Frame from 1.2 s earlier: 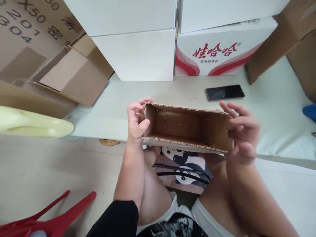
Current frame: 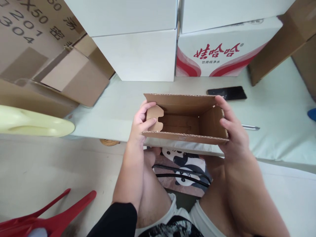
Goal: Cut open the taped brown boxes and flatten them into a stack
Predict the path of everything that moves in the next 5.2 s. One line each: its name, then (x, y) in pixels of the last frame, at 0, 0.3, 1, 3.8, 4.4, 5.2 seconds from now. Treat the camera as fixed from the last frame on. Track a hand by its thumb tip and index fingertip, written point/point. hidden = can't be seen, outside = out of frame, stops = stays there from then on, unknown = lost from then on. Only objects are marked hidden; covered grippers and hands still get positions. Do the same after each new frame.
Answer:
small brown cardboard box: (186, 120) (186, 119) (181, 121) (192, 129) (196, 125) (195, 124)
white utility knife: (248, 127) (248, 127) (248, 127) (248, 127) (248, 127) (284, 119)
left hand: (157, 119)/(155, 105) (158, 123)/(155, 104) (155, 112)/(151, 105) (155, 110)/(155, 115) (188, 135)/(192, 121) (190, 134)/(190, 116)

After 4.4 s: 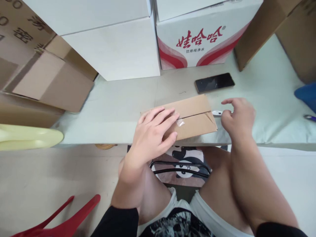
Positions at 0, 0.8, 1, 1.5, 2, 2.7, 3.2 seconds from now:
white utility knife: (218, 113) (255, 104) (223, 103) (216, 104) (212, 105) (217, 103) hidden
left hand: (174, 131)/(178, 115) (177, 129)/(176, 111) (178, 129)/(176, 111) (178, 130)/(177, 112) (178, 130)/(177, 112) (177, 130)/(177, 112) (147, 118)/(148, 108)
right hand: (224, 113)/(220, 105) (270, 88)/(275, 92) (201, 109)/(214, 97) (193, 107)/(200, 107) (188, 108)/(199, 109) (194, 104)/(204, 108) unknown

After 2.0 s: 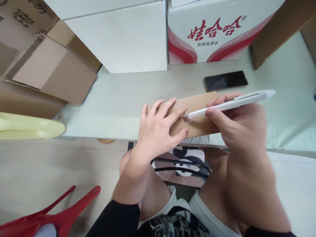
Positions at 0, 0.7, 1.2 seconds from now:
left hand: (185, 129)/(185, 110) (185, 129)/(185, 110) (152, 115)/(154, 104)
right hand: (201, 107)/(213, 108) (208, 102)/(219, 108) unknown

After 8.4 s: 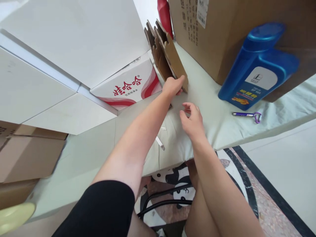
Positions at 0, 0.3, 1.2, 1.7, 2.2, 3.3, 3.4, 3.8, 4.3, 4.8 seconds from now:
small brown cardboard box: (175, 58) (169, 75) stops
small brown cardboard box: hidden hidden (36, 159) (36, 159) (42, 156) (111, 145) (112, 145) (116, 149) (123, 144) (119, 152)
left hand: (184, 78)/(182, 86) (159, 119)/(153, 130) (59, 171)/(64, 178) (41, 196)/(37, 204) (41, 196)/(37, 204) (53, 177)/(73, 162) (56, 173)/(74, 159) (56, 172)/(73, 159) (69, 176)/(76, 161) (53, 184)/(67, 166)
right hand: (181, 112)/(182, 105) (178, 114)/(178, 108) (129, 163)/(133, 161) (57, 166)/(51, 166) (38, 166)/(39, 164) (109, 155)/(106, 156) (107, 157)/(104, 157) (106, 164)/(98, 168) (118, 144)/(117, 143) (117, 155)/(115, 144)

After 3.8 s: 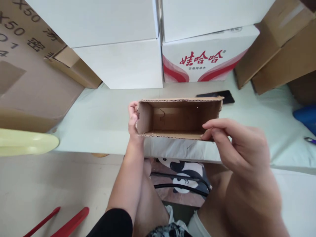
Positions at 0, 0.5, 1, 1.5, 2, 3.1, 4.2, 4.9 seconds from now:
small brown cardboard box: (179, 118) (192, 117) (181, 124) (180, 134) (188, 129) (188, 127) (181, 129) (175, 128)
left hand: (135, 115)/(138, 110) (151, 126)/(148, 113) (135, 127)/(136, 114) (135, 125)/(139, 115) (141, 123)/(153, 107) (153, 136)/(165, 114) (156, 119)/(153, 118) (147, 117)/(146, 115)
right hand: (211, 131)/(202, 131) (221, 115)/(218, 114) (210, 126)/(206, 114) (218, 131)/(205, 124) (215, 120)/(209, 113) (196, 135)/(197, 116) (201, 129)/(196, 130) (200, 162)/(194, 133)

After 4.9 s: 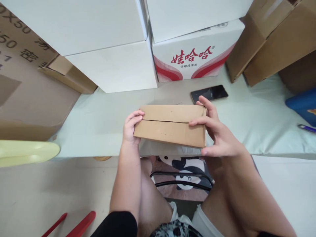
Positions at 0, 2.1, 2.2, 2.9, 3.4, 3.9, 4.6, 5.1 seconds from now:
small brown cardboard box: (171, 125) (165, 117) (165, 117) (171, 125) (176, 134) (172, 128) (167, 129) (166, 128)
left hand: (141, 117)/(141, 115) (139, 110)/(144, 110) (139, 110)/(144, 110) (142, 115)/(148, 121) unknown
right hand: (193, 155)/(187, 128) (192, 160)/(191, 100) (191, 156)/(191, 100) (197, 135)/(199, 95) (195, 131)/(198, 110) (191, 123)/(203, 95) (185, 133)/(182, 124) (189, 124)/(182, 122)

